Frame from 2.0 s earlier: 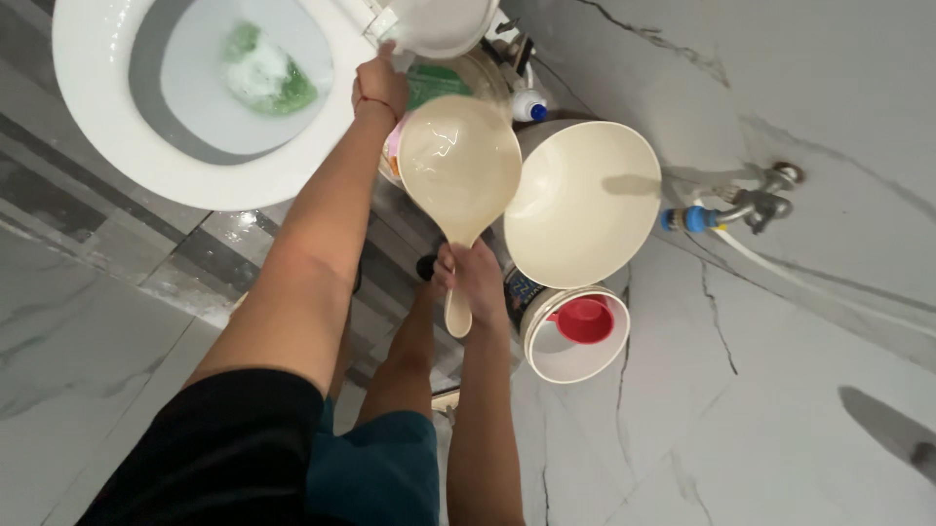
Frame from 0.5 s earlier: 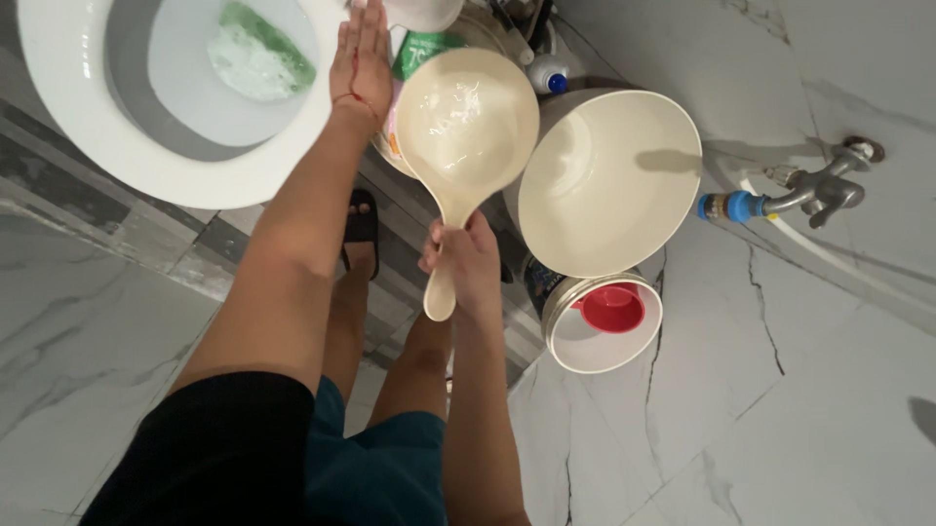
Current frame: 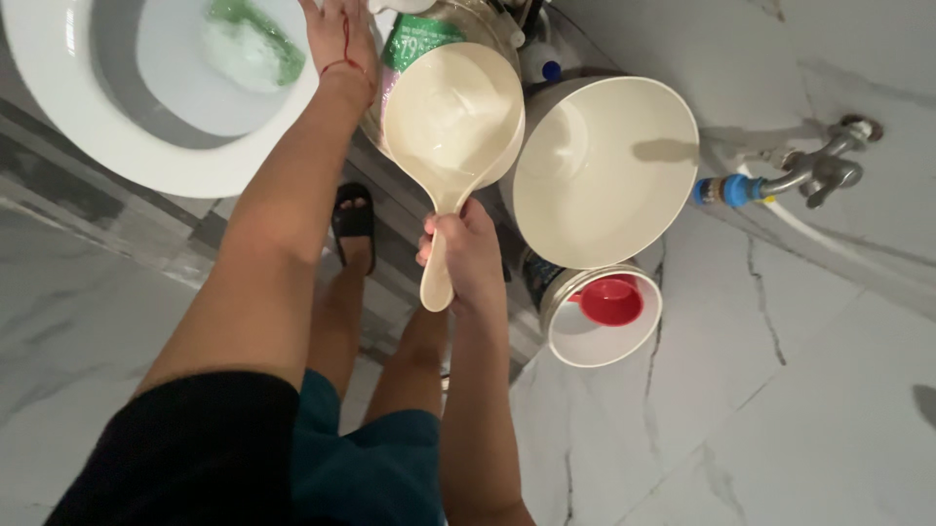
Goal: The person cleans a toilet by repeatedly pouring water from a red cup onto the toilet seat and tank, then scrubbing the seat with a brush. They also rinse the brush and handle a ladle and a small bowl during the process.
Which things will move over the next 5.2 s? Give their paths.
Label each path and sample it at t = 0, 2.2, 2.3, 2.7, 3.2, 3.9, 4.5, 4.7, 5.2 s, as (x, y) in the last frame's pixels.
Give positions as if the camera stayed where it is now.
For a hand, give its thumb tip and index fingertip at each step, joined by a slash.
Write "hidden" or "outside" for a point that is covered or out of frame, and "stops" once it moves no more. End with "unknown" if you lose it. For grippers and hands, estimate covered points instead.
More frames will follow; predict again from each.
cream plastic ladle: (453, 134) (572, 229) (579, 234) (566, 182) stops
red cup with handle: (610, 300) (610, 300) (610, 300) (610, 300) (610, 300) (618, 321) (627, 307) (596, 185) outside
white toilet lid: (409, 4) (409, 4) (409, 4) (409, 4) (409, 4) (409, 4) (409, 4) (409, 4) outside
right hand: (441, 221)/(436, 202) (530, 287)/(530, 282) (547, 270)/(545, 273) (558, 240)/(558, 236) (552, 290)/(550, 294) (593, 331)/(580, 341) (591, 363)/(585, 361) (546, 323)/(545, 321) (394, 135)/(411, 102)

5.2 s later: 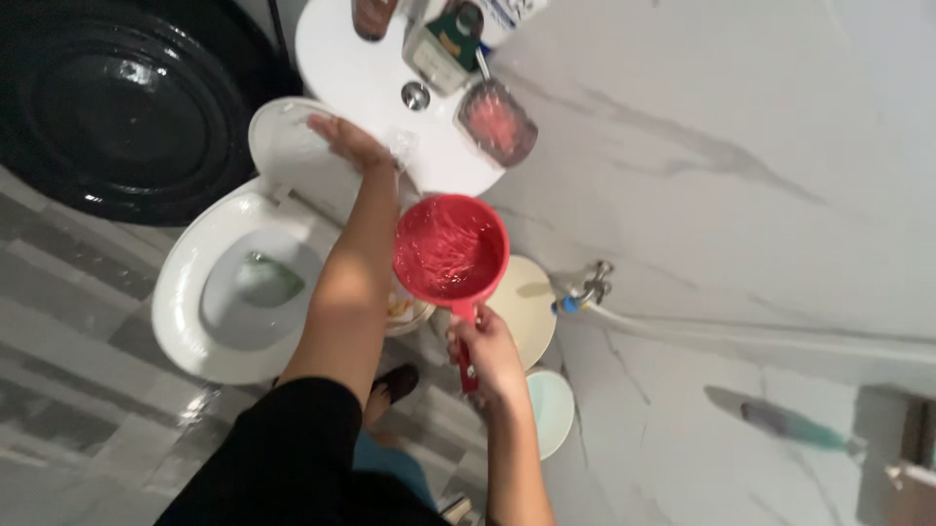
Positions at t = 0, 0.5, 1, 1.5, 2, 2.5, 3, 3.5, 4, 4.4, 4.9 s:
red cup with handle: (450, 251) (412, 199) (439, 194) (444, 182) (474, 196) (457, 259) (428, 280) (460, 260) (472, 216) (417, 268) (346, 344)
white toilet lid: (322, 164) (310, 153) (312, 163) (345, 182) (355, 186) (365, 190) (383, 214) (342, 183) (319, 181) (274, 253) (255, 270)
left hand: (323, 113)/(307, 122) (267, 105)/(260, 119) (323, 121)/(293, 109) (253, 118)/(250, 131) unknown
right hand: (455, 317)/(454, 311) (425, 271)/(425, 271) (450, 272)/(441, 265) (439, 256)/(437, 245) (470, 273)/(463, 260) (451, 320)/(448, 314) (426, 330)/(422, 329) (443, 318)/(448, 312) (473, 284)/(469, 280) (431, 349)/(427, 333) (347, 415)/(355, 400)

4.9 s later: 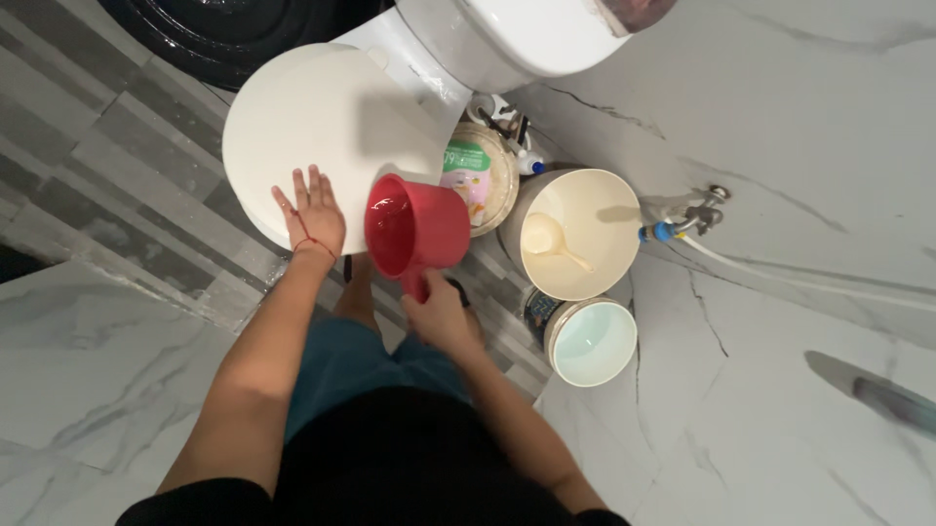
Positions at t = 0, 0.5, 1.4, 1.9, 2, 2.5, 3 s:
red cup with handle: (415, 226) (376, 212) (469, 155) (568, 312) (580, 346) (564, 330) (596, 351)
white toilet lid: (333, 143) (319, 174) stops
left hand: (329, 212)/(322, 174) (340, 234)/(329, 192) (396, 136)/(396, 111) (446, 214)/(451, 194) (468, 256)/(473, 240) (546, 334)/(554, 323) (461, 279)/(461, 275)
right hand: (409, 298)/(418, 286) (376, 283)/(378, 271) (430, 213)/(448, 203) (531, 337)/(535, 334) (549, 363)/(549, 364) (548, 333)/(550, 338) (569, 371)/(571, 371)

